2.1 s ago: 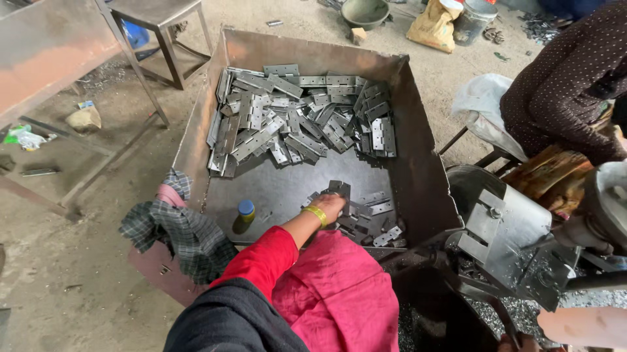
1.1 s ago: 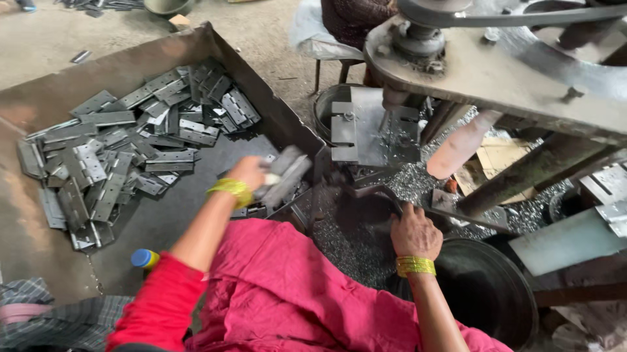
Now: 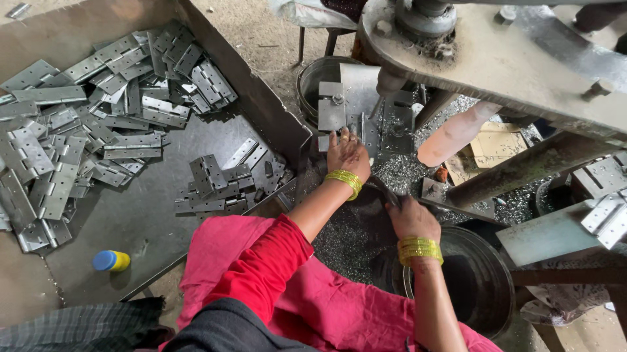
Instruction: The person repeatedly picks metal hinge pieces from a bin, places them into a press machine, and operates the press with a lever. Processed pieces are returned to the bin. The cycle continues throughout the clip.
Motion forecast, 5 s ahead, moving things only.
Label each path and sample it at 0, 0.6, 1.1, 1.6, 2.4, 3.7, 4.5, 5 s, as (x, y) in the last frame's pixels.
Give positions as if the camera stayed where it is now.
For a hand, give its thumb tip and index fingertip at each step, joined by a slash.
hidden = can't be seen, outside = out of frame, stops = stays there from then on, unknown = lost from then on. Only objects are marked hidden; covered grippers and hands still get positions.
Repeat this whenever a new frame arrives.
bent metal press lever: (389, 196) (385, 219) (386, 215) (386, 214) (387, 203) (389, 202) (388, 214) (388, 220)
steel hinge: (362, 134) (362, 119) (361, 107) (364, 97) hidden hidden hidden hidden
steel hinge: hidden hidden hidden hidden (365, 131) (364, 137) (365, 118) (365, 106)
left hand: (362, 158)/(358, 139) (361, 139)/(356, 126) (351, 118)/(347, 114) (361, 118)/(359, 111) (352, 158)/(349, 137) (363, 152)/(357, 146) (368, 137)/(360, 131) (363, 122)/(361, 116)
right hand: (387, 210)/(401, 215) (383, 223)/(395, 235) (380, 226)/(393, 236) (383, 227)/(396, 240) (385, 217)/(401, 213) (382, 212)/(399, 212) (387, 222)/(401, 231) (384, 228)/(396, 237)

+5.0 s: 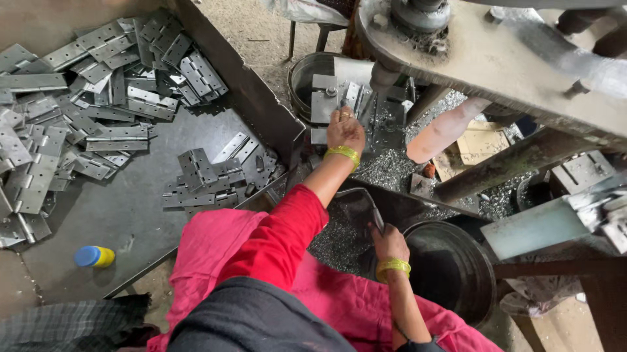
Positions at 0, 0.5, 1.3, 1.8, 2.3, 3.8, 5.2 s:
bent metal press lever: (375, 212) (378, 209) (385, 200) (374, 192) (375, 193) (375, 198) (378, 192)
steel hinge: (197, 168) (197, 168) (197, 168) (193, 160) (197, 166) (351, 130) (354, 123)
left hand: (352, 116)/(350, 110) (334, 85)/(328, 82) (347, 123)/(350, 114) (224, 166)/(191, 157) (221, 174)/(208, 159) (358, 161)/(356, 152) (352, 150)/(348, 152)
right hand: (371, 220)/(383, 229) (374, 218)/(387, 229) (385, 213)/(398, 220) (381, 212)/(395, 214) (381, 212)/(395, 213) (375, 210)/(385, 207) (377, 204)/(391, 213)

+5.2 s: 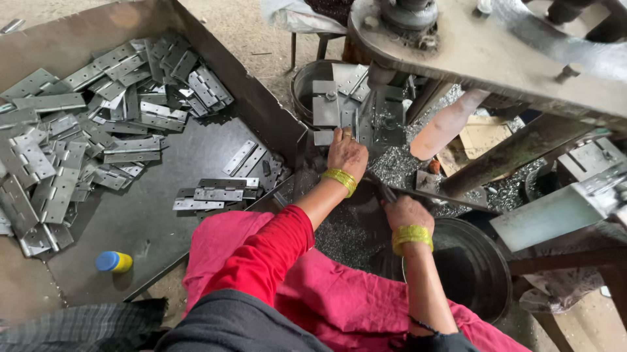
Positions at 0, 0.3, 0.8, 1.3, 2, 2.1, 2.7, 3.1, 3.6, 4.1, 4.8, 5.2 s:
bent metal press lever: (384, 191) (381, 205) (382, 201) (383, 199) (382, 191) (380, 196) (378, 199) (381, 200) (383, 204) (382, 206) (387, 191) (387, 189)
steel hinge: (356, 123) (352, 123) (353, 114) (351, 102) (349, 108) hidden hidden hidden hidden hidden hidden hidden
steel hinge: hidden hidden hidden hidden hidden (361, 142) (357, 127) (354, 129) (354, 123) (356, 113) (354, 110) (354, 106)
left hand: (356, 151)/(352, 153) (354, 147)/(352, 149) (352, 135)/(352, 139) (350, 123)/(347, 125) (348, 145)/(346, 133) (346, 162)/(346, 152) (358, 142)/(355, 136) (355, 145)/(350, 143) (361, 142)/(351, 124) (359, 144)/(352, 127) (353, 133)/(346, 121) (353, 123)/(347, 108)
right hand: (384, 203)/(399, 211) (379, 215)/(391, 226) (381, 209)/(394, 220) (383, 209)/(396, 220) (381, 201)/(396, 207) (378, 204)/(392, 206) (375, 208)/(390, 206) (375, 210)/(393, 208) (379, 212)/(392, 220) (378, 219)/(389, 228) (385, 205)/(397, 215) (385, 201)/(402, 214)

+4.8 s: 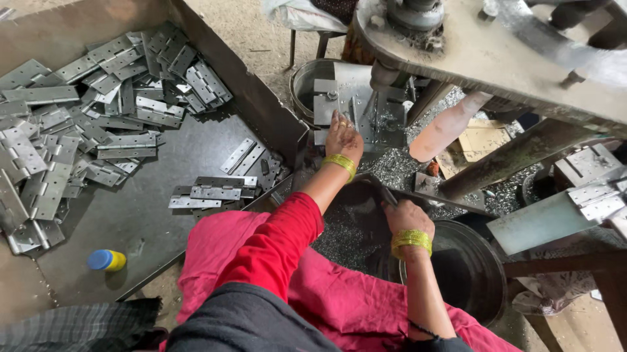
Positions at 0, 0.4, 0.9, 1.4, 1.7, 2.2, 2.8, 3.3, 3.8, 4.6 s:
bent metal press lever: (386, 194) (386, 191) (380, 203) (378, 211) (385, 201) (381, 190) (385, 198) (382, 197) (384, 190) (383, 182)
steel hinge: (355, 111) (355, 107) (358, 102) (361, 88) stops
steel hinge: hidden hidden hidden (217, 193) (217, 193) (219, 188) (209, 162) (343, 127) (352, 126) (356, 121)
left hand: (352, 135)/(346, 122) (353, 124)/(347, 109) (354, 124)/(350, 110) (351, 109)/(350, 96) (353, 115)/(349, 104) (219, 193)/(218, 175) (220, 171)/(223, 165) (347, 148)/(347, 142) (357, 141)/(351, 128) (363, 145)/(351, 123)
right hand: (383, 207)/(395, 217) (384, 203)/(400, 216) (380, 213)/(392, 224) (379, 219)/(390, 232) (391, 215)/(402, 223) (391, 203)/(402, 202) (388, 205)/(399, 202) (381, 207)/(395, 201) (379, 202)/(397, 199) (379, 193)/(399, 195)

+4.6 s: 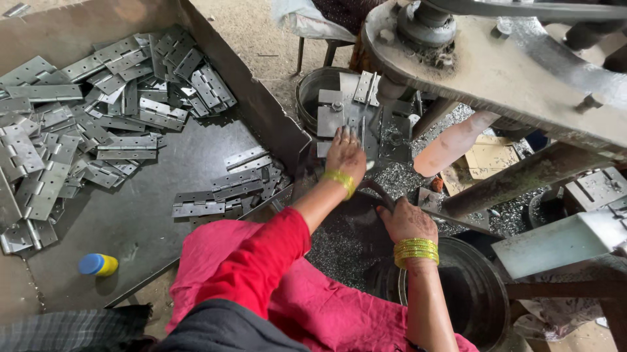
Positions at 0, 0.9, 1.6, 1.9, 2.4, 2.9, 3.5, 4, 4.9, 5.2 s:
bent metal press lever: (384, 196) (382, 216) (386, 209) (383, 213) (384, 211) (384, 214) (381, 210) (381, 214) (385, 213) (385, 218)
steel hinge: (359, 132) (360, 136) (358, 124) (360, 117) (360, 113) (360, 105) hidden hidden hidden hidden
steel hinge: hidden hidden hidden hidden hidden hidden (364, 155) (364, 131) stops
left hand: (366, 156)/(354, 134) (361, 160)/(356, 145) (356, 145)/(350, 133) (356, 139)/(349, 123) (356, 136)/(350, 123) (356, 125)/(351, 113) (349, 170)/(350, 156) (369, 146)/(361, 142) (354, 142)/(347, 126) (356, 147)/(351, 135)
right hand: (379, 207)/(400, 209) (380, 227)/(392, 239) (384, 223)/(400, 234) (384, 225)/(396, 236) (381, 226)/(394, 236) (379, 227)/(391, 238) (378, 219)/(392, 222) (376, 222)/(389, 219) (381, 221)/(408, 226) (378, 226)/(405, 228)

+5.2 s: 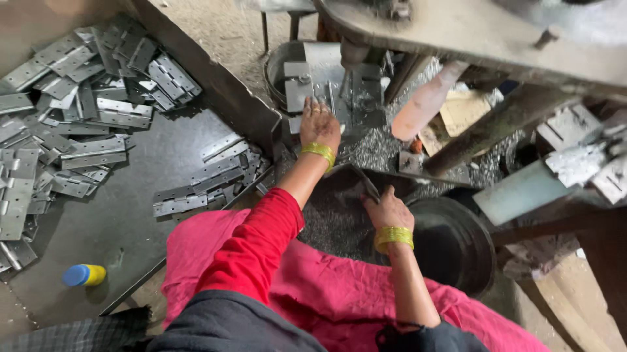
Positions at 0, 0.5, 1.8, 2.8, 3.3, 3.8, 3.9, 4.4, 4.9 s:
bent metal press lever: (368, 186) (369, 181) (369, 194) (374, 173) (373, 175) (373, 176) (373, 176) (367, 175) (362, 178)
steel hinge: (332, 100) (329, 93) (331, 75) (325, 77) stops
steel hinge: hidden hidden (219, 176) (225, 170) (203, 154) (206, 169) (204, 158) (281, 103) (323, 124)
left hand: (331, 120)/(325, 108) (330, 118)/(324, 109) (330, 93)/(326, 80) (223, 184)/(214, 160) (202, 163)/(195, 161) (200, 166)/(195, 164) (194, 153)/(184, 148) (291, 126)/(297, 112) (328, 137)/(329, 128)
right hand: (363, 194)/(389, 192) (364, 192)/(388, 194) (366, 206)/(380, 210) (386, 177)/(393, 175) unknown

